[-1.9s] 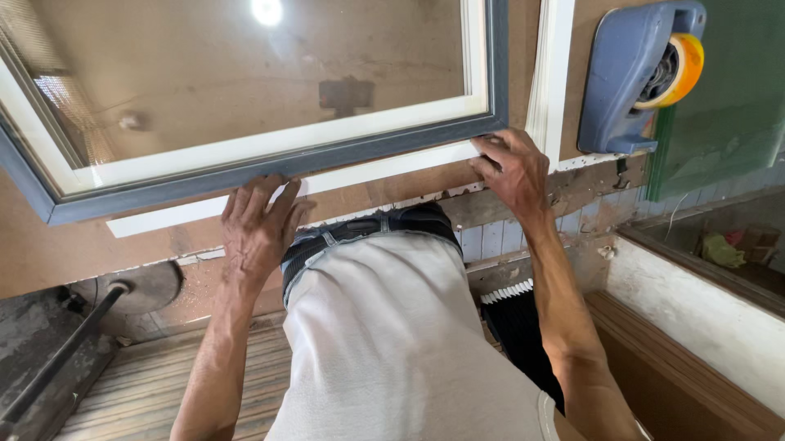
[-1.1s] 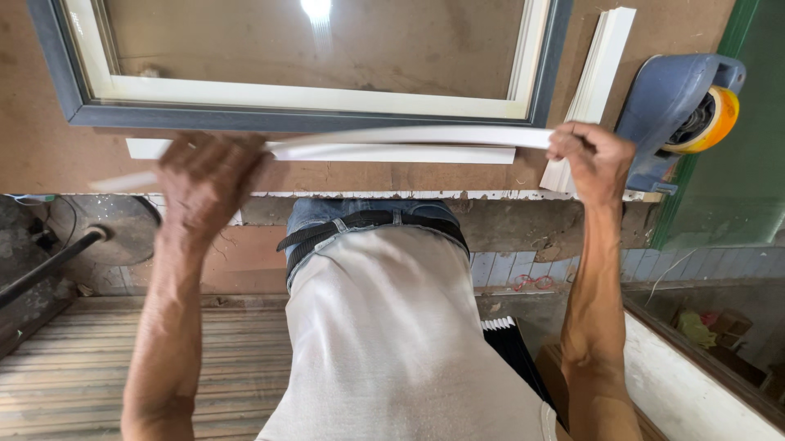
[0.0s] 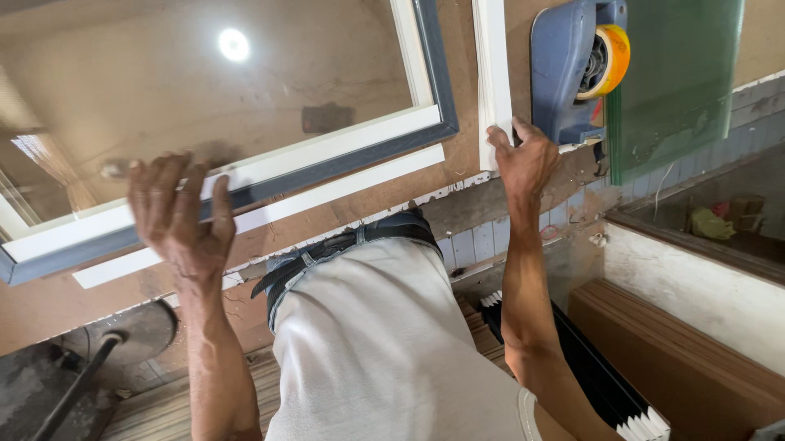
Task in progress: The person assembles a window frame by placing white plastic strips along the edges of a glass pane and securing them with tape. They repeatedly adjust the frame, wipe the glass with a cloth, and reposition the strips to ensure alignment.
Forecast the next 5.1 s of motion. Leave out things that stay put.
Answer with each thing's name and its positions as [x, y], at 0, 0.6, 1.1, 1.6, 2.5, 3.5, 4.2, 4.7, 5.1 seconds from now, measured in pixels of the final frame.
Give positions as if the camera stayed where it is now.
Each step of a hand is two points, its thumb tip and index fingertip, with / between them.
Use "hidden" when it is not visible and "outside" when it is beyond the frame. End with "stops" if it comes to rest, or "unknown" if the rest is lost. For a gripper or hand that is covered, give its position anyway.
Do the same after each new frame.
short white plastic strip: [493, 61] [490, 22] outside [395, 10] stops
short white plastic strip: hidden hidden [494, 59] [492, 56] [296, 75] outside stops
left hand: [218, 176]/[204, 167] [381, 129]/[375, 105] [410, 28]/outside [418, 37]/outside [336, 117]/[297, 65] [89, 130]/[48, 104] [550, 174]/[604, 126] [553, 153]/[601, 138] [554, 160]/[594, 135]
right hand: [491, 132]/[516, 119] [478, 114]/[472, 105] [404, 57]/[413, 77] [484, 109]/[506, 100] [336, 139]/[348, 134] [559, 142]/[567, 133] [579, 144]/[572, 134] [582, 161]/[584, 151] [567, 178]/[570, 169]

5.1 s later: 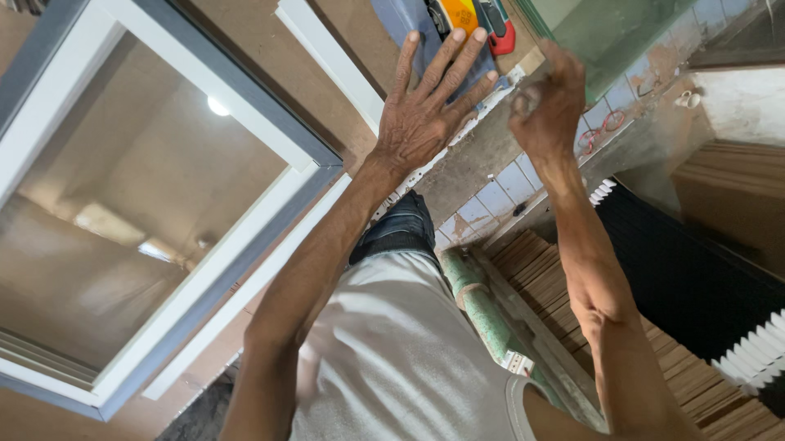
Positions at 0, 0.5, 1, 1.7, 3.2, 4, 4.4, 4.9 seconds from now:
left hand: [482, 122]/[505, 83] [321, 98]/[320, 85] [200, 61]/[194, 44] [206, 25]/outside [256, 37]/outside [266, 111]/[186, 43] [330, 214]/[294, 181] [351, 243]/[334, 216]
right hand: [510, 133]/[508, 123] [348, 107]/[315, 73] [208, 41]/[207, 27] outside outside [504, 80]/[497, 74] [517, 117]/[513, 103] [512, 164]/[501, 147]

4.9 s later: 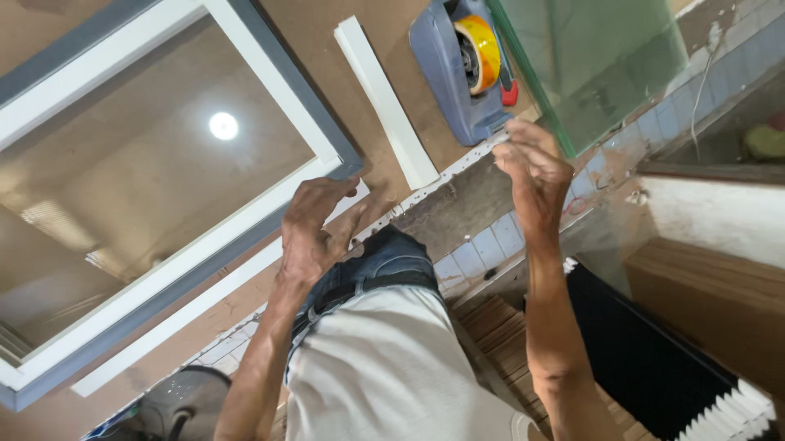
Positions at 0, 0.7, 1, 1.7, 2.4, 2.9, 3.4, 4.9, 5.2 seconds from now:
left hand: [363, 208]/[352, 182] [282, 135]/[279, 127] [298, 132]/[297, 121] [312, 150]/[320, 127] [305, 142]/[336, 141] [328, 129]/[320, 122] [331, 147]/[304, 123] [292, 164]/[280, 142] [21, 204]/outside
right hand: [501, 162]/[493, 149] [347, 142]/[328, 109] [331, 138]/[328, 127] [356, 156]/[352, 148] [358, 159]/[355, 151] [488, 143]/[487, 127] [503, 66]/[495, 65] [328, 169]/[312, 143] [142, 154]/[126, 101]

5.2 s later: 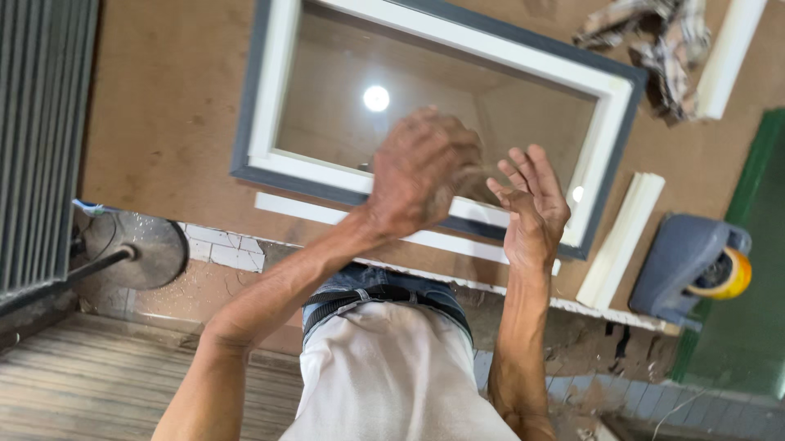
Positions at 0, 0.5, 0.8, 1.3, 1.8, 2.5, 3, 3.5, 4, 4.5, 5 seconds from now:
left hand: [466, 171]/[470, 161] outside outside outside outside outside outside [490, 168]/[498, 139] [670, 310]/[728, 305] [698, 307]/[777, 308] [566, 190]/[563, 187]
right hand: [511, 190]/[530, 155] [295, 51]/[296, 1] [290, 66]/[294, 13] [289, 72]/[295, 20] [289, 70]/[297, 21] [290, 65]/[296, 15] [374, 83]/[393, 41] [712, 314]/[714, 304] [702, 321]/[698, 311] [738, 341]/[746, 336] [607, 201]/[590, 168]

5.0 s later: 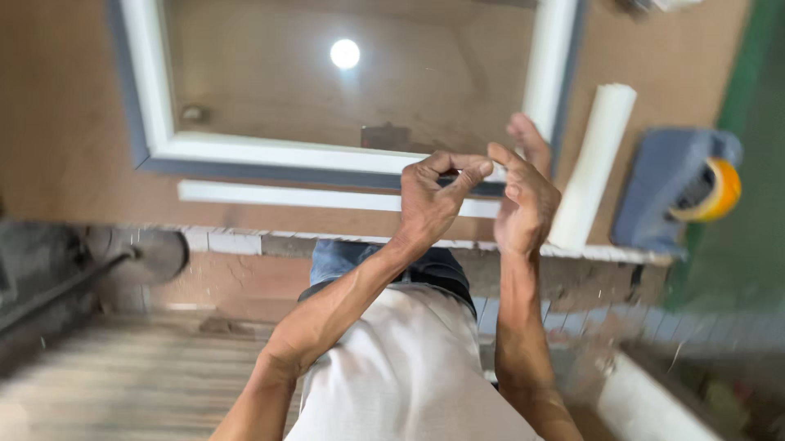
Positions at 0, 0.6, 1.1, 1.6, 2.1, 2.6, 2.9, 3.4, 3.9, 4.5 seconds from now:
left hand: [485, 170]/[484, 166] [197, 166]/[208, 168] [201, 165]/[214, 168] [202, 163]/[215, 167] [176, 178]/[200, 174] [215, 154]/[195, 139] [227, 152]/[210, 142] [217, 139]/[197, 121] [218, 170]/[178, 151] [201, 154]/[175, 150]
right hand: [517, 182]/[504, 148] [231, 153]/[196, 134] [238, 161]/[198, 148] [238, 160]/[205, 160] [243, 158]/[216, 158] [221, 157]/[215, 149] [229, 160]/[219, 143] [238, 159]/[232, 126] [565, 199]/[592, 175] [558, 190]/[572, 181]

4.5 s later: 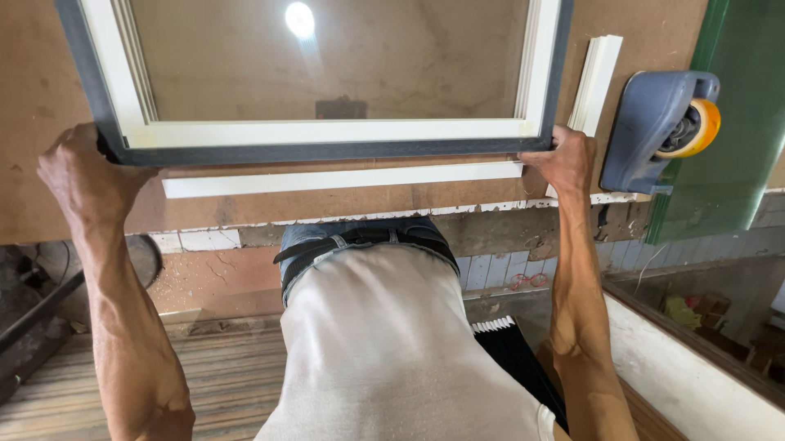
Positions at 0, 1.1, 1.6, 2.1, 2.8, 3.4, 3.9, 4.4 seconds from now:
grey rectangular frame: hidden outside [94, 84] [356, 60] [381, 56] [388, 64] [405, 67] [599, 94]
left hand: [146, 155]/[115, 154] outside [203, 212]/[212, 193] [262, 187]/[221, 128] [145, 180]/[74, 158] [145, 171]/[87, 156] [122, 179]/[71, 164] [162, 158]/[121, 134]
right hand: [523, 148]/[536, 137] [341, 163]/[342, 113] [533, 115]/[523, 91] [514, 146]/[553, 115] [510, 174]/[541, 147] [508, 177]/[538, 154] [502, 178]/[541, 144] [615, 209]/[636, 192]

